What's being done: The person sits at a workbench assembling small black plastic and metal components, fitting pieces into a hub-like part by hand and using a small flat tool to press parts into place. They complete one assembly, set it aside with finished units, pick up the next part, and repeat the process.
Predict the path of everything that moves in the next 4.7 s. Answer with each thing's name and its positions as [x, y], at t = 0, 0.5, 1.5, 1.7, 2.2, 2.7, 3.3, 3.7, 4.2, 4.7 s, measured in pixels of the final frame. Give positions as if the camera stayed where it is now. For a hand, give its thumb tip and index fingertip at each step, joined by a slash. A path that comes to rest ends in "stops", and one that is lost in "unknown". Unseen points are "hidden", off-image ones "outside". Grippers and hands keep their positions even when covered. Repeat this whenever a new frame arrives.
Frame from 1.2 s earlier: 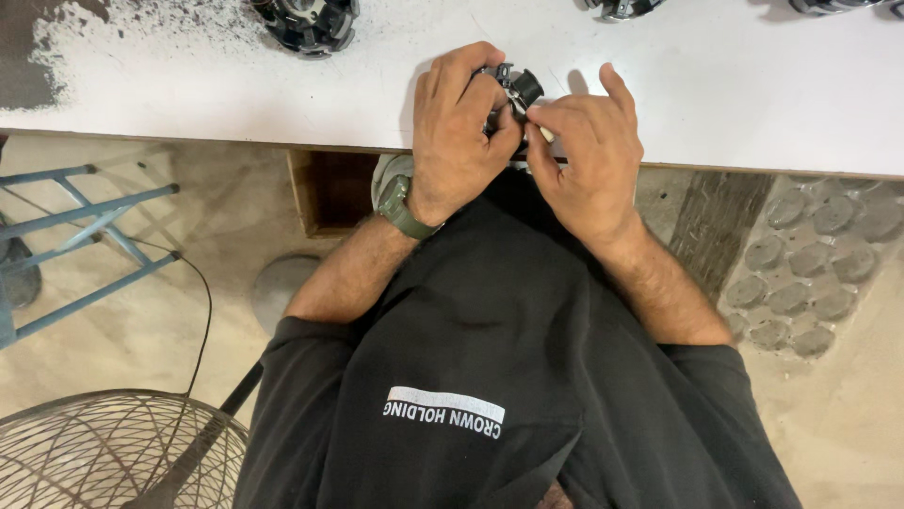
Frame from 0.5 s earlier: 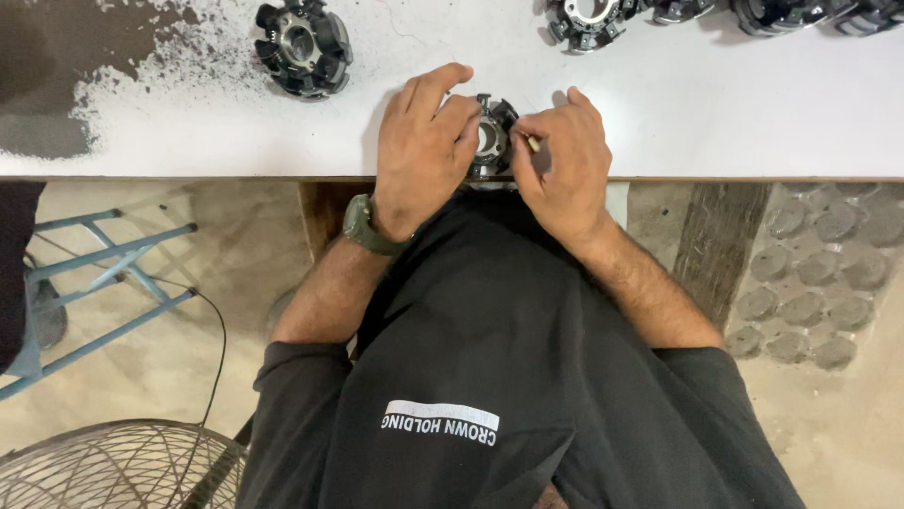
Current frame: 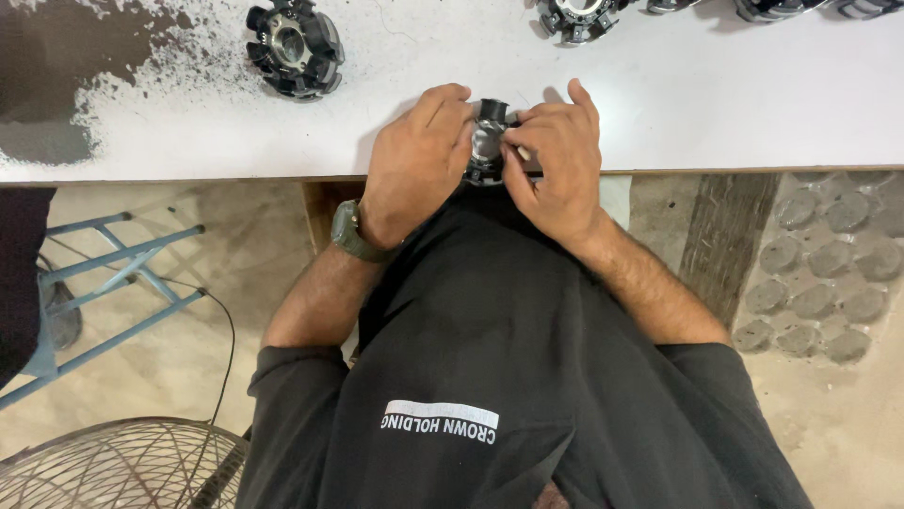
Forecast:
black and metal stator core: [487, 141] [485, 143] [680, 87] [738, 75] stops
black and metal stator core: [294, 48] [294, 48] [298, 45] [337, 48] [482, 129] [484, 130] stops
small flat blade tool: [514, 144] [504, 149] [709, 89] [780, 70] [541, 145] [517, 145] [519, 149] [528, 147] [535, 137] [534, 139]
left hand: [471, 131]/[471, 110] [459, 142]/[460, 125] [333, 80]/[273, 2] [387, 88]/outside [497, 145]/[492, 109] [485, 144]/[482, 132] [485, 135]/[476, 132] [480, 133]/[467, 118] [478, 117]/[479, 97] [471, 116]/[475, 99]
right hand: [510, 141]/[514, 132] [503, 148]/[504, 142] [707, 96]/[714, 81] [763, 84]/[788, 73] [542, 157]/[552, 143] [514, 146]/[516, 137] [512, 148]/[515, 137] [522, 143]/[526, 131] [524, 132]/[529, 122] [521, 134]/[529, 123]

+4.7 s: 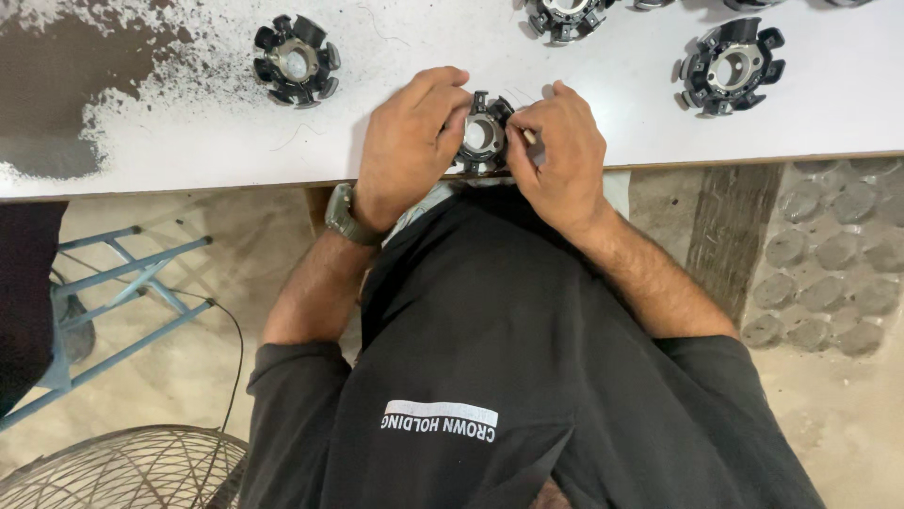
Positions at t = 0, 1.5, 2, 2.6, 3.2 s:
black and metal stator core: [479, 134] [489, 140] [489, 141] [596, 64] [612, 47]
black and metal stator core: [295, 62] [295, 62] [295, 62] [312, 57] [459, 129]
small flat blade tool: [527, 136] [511, 150] [502, 146] [619, 67] [511, 144]
left hand: [464, 116]/[468, 99] [471, 127]/[466, 114] [464, 141]/[465, 126] [355, 80]/[284, 9] [449, 141]/[438, 131]
right hand: [514, 132]/[521, 120] [505, 149]/[508, 143] [504, 145]/[505, 140] [613, 63]/[615, 55] [506, 144]/[510, 134]

